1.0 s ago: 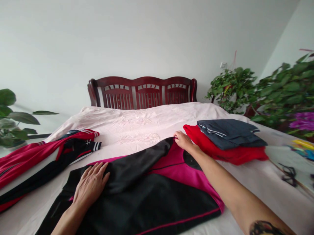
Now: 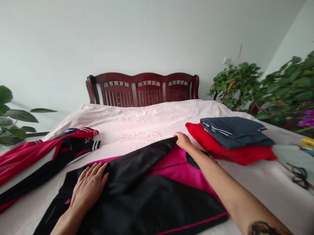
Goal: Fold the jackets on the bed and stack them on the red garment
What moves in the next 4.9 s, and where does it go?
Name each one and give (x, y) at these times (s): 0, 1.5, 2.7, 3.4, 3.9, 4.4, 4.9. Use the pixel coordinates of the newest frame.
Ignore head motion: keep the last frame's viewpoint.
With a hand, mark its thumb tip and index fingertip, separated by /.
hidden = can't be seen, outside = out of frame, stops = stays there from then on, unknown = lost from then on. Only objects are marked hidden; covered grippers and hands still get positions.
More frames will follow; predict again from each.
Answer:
black and pink jacket: (142, 189) (144, 192) (138, 193) (134, 190) (134, 193) (135, 191) (138, 194)
left hand: (106, 172)/(105, 163) (107, 174)/(108, 163) (107, 176)/(109, 164) (104, 178)/(107, 167) (88, 191)/(88, 179) (75, 191)/(73, 183) (77, 191)/(75, 184)
right hand: (178, 140)/(172, 137) (174, 145)/(176, 146) (176, 148)/(176, 143) (222, 183)/(215, 181) (224, 204)/(217, 203) (210, 184)/(203, 183) (213, 181)/(210, 179)

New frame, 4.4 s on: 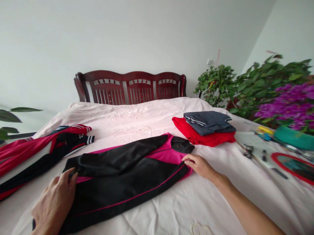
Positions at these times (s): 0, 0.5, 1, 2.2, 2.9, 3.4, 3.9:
black and pink jacket: (129, 173) (131, 175) (132, 174) (133, 174) (135, 173) stops
left hand: (78, 173)/(74, 168) (79, 174)/(74, 171) (79, 175)/(75, 170) (77, 175)/(75, 170) (75, 175)/(75, 169) (56, 179)/(59, 177) (66, 173)/(68, 179)
right hand: (186, 161)/(182, 161) (189, 158)/(187, 158) (157, 160)/(158, 160) (159, 155)/(159, 159) stops

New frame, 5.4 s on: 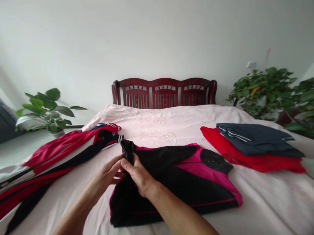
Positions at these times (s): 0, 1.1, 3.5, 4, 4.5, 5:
black and pink jacket: (171, 180) (186, 179) (133, 186) (139, 185) (147, 188) (156, 191)
left hand: (124, 160)/(124, 155) (179, 206)/(180, 180) (51, 177)/(56, 174) (84, 173)/(74, 171) (87, 189)/(84, 183) (111, 181)/(113, 177)
right hand: (122, 161)/(127, 152) (197, 164)/(189, 155) (138, 151)/(134, 144) (190, 156)/(195, 155) unknown

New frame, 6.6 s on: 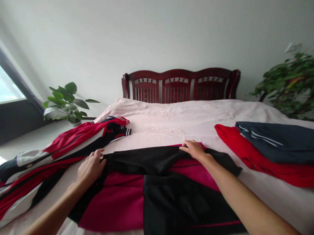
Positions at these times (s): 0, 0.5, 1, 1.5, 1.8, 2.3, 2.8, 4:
black and pink jacket: (156, 186) (158, 188) (156, 201) (160, 190) (160, 195) (160, 198) (161, 201) (157, 188)
left hand: (105, 158)/(104, 151) (155, 206)/(161, 198) (150, 174)/(152, 170) unknown
right hand: (182, 147)/(183, 146) (183, 186)/(182, 186) (180, 182)/(172, 169) (205, 205)/(194, 200) (209, 214)/(197, 209) (205, 234)/(194, 208) (223, 206)/(212, 199) (235, 201)/(219, 189)

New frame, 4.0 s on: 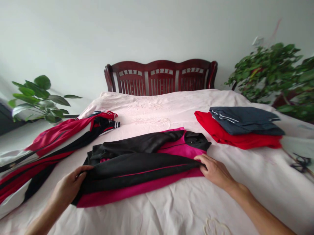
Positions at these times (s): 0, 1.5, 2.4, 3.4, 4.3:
black and pink jacket: (146, 166) (149, 165) (150, 166) (170, 160) (169, 161)
right hand: (204, 165)/(194, 159) (152, 144)/(153, 135) (112, 159)/(113, 147) (163, 135)/(158, 134) (149, 144)/(148, 135)

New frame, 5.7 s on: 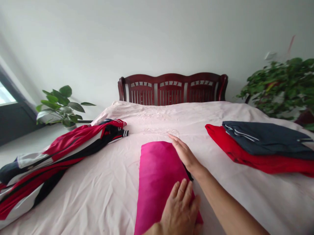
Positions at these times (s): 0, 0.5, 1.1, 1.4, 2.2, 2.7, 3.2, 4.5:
black and pink jacket: (164, 186) (164, 186) (158, 182) (160, 181) (160, 179) stops
left hand: (205, 226)/(200, 194) (196, 220)/(202, 208) (122, 188)/(123, 176) (143, 178)/(142, 174) (116, 179)/(129, 176) (149, 175)/(150, 161) (152, 157)/(154, 151) (154, 152)/(153, 149)
right hand: (172, 141)/(166, 136) (159, 148)/(159, 150) (182, 158)/(182, 161) (176, 161)/(173, 161) (197, 165)/(188, 165) (168, 171)/(167, 158) (168, 148)/(161, 137) (169, 146)/(166, 147)

